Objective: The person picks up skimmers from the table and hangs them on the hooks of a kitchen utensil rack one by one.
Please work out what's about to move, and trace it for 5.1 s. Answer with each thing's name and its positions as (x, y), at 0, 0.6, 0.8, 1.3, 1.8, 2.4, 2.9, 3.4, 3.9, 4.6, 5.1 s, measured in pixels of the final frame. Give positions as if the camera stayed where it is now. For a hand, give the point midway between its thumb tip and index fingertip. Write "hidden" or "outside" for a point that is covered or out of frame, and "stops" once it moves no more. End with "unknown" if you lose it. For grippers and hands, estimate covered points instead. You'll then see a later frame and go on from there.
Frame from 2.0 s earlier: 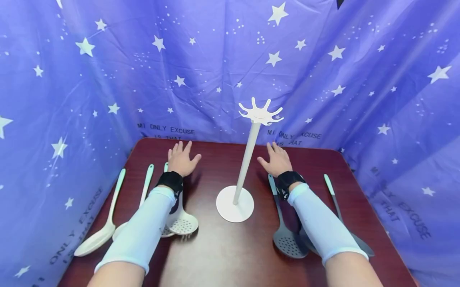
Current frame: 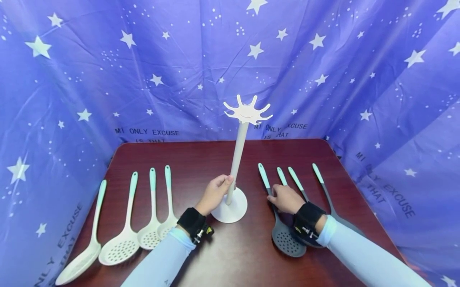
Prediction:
dark gray skimmer with mint handle: (275, 210) (272, 197) (272, 188) (274, 169) (275, 165) (274, 163) (271, 163) (265, 167) (260, 166) (256, 164) (255, 163)
right hand: (274, 199) (274, 184) (275, 177) (277, 164) (278, 162) (274, 160) (272, 160) (266, 163) (261, 166) (257, 169) (256, 170)

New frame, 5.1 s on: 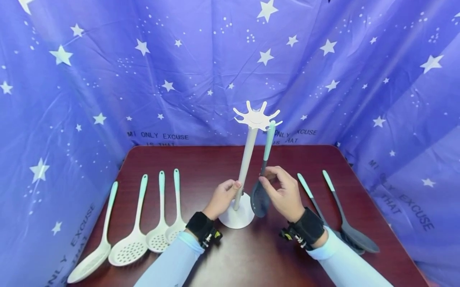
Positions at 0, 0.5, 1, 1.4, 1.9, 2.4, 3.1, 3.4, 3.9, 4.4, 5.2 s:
dark gray skimmer with mint handle: (300, 213) (300, 213) (300, 213) (300, 213) (301, 213) (301, 213) (299, 211) (295, 210) (290, 204) (288, 190) (285, 166)
right hand: (265, 175) (268, 177) (290, 187) (302, 200) (302, 206) (302, 207) (299, 205) (295, 202) (290, 192) (290, 179) (289, 161)

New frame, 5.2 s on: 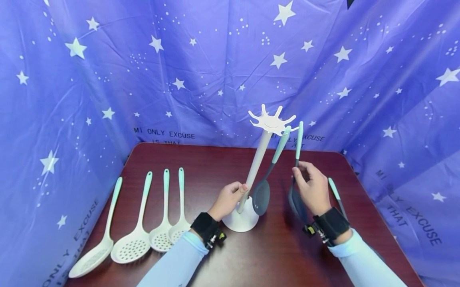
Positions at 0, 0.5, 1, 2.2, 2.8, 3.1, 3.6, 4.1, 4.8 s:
dark gray skimmer with mint handle: (295, 171) (293, 164) (291, 160) (289, 158) (288, 157) (287, 157) (283, 159) (273, 163) (273, 163)
right hand: (298, 166) (297, 162) (294, 158) (291, 156) (290, 156) (289, 156) (285, 161) (285, 165) (301, 171)

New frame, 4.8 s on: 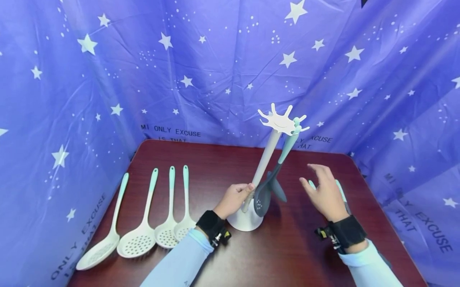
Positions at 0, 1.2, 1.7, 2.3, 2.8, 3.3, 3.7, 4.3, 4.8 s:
dark gray skimmer with mint handle: (326, 218) (326, 218) (324, 218) (325, 218) (325, 219) (326, 219) (325, 218) (325, 217) (317, 200)
right hand: (309, 172) (327, 202) (326, 207) (326, 210) (328, 212) (328, 213) (329, 210) (329, 203) (326, 187)

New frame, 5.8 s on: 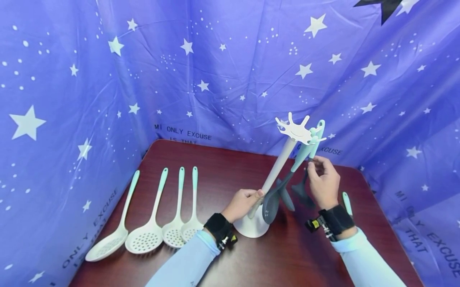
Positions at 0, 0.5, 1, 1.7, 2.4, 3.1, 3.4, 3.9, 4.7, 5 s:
dark gray skimmer with mint handle: (308, 166) (300, 158) (296, 156) (293, 157) (290, 155) (287, 158) stops
right hand: (316, 160) (308, 152) (302, 152) (301, 153) (294, 153) (285, 169) (285, 177) (297, 176) (342, 200) (351, 215)

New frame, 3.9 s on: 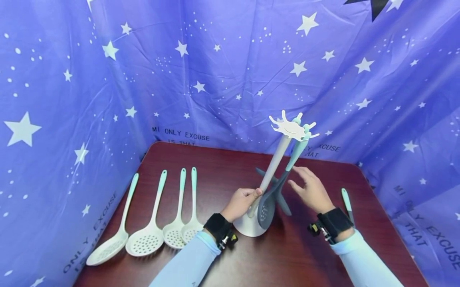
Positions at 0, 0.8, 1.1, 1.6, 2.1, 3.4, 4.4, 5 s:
dark gray skimmer with mint handle: (354, 229) (354, 229) (354, 229) (354, 229) (353, 228) (325, 187) (328, 188) (320, 198)
right hand: (294, 174) (340, 197) (349, 211) (354, 222) (356, 221) (331, 178) (328, 179) (316, 190)

